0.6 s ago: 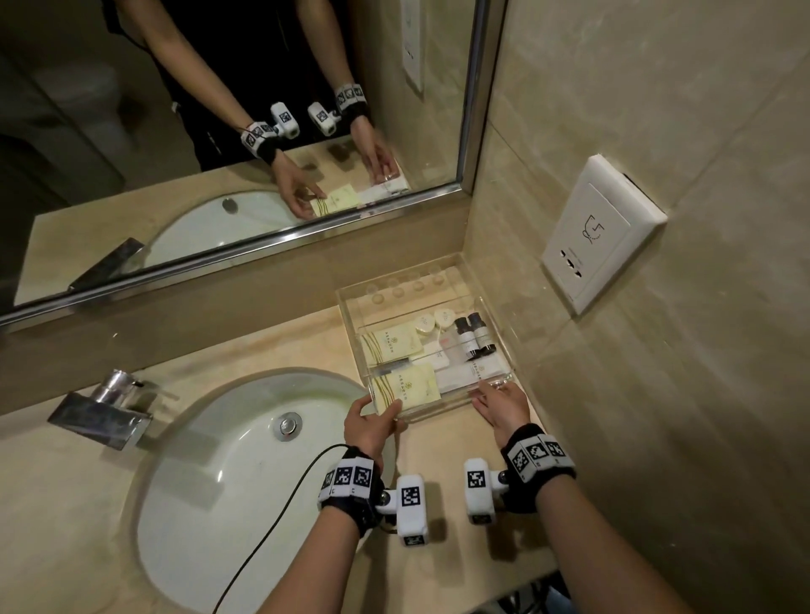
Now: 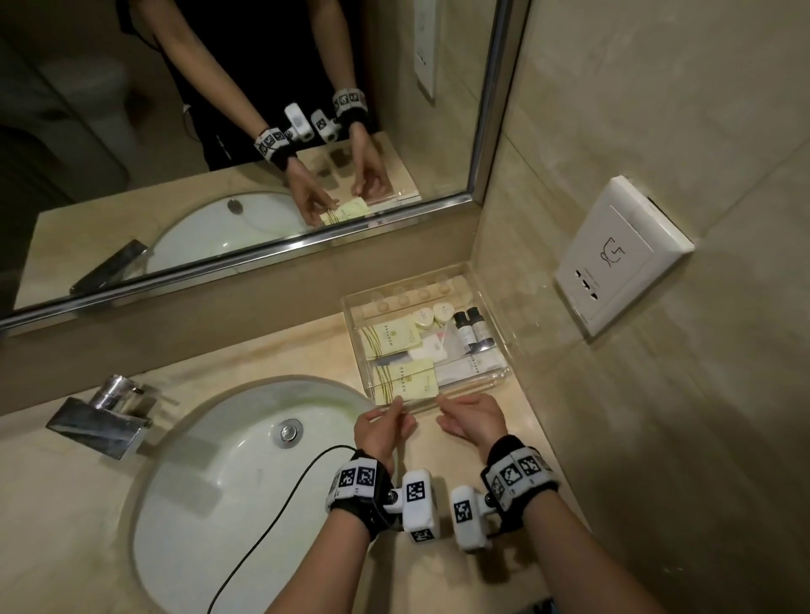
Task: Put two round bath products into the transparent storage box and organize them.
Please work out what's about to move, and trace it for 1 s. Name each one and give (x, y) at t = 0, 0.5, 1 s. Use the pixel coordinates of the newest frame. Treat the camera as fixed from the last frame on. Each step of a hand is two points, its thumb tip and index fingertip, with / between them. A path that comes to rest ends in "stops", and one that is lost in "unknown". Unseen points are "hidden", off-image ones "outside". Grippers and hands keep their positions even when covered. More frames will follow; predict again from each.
right hand: (436, 399)/(451, 402) (427, 386)/(434, 401) (466, 377)/(467, 382)

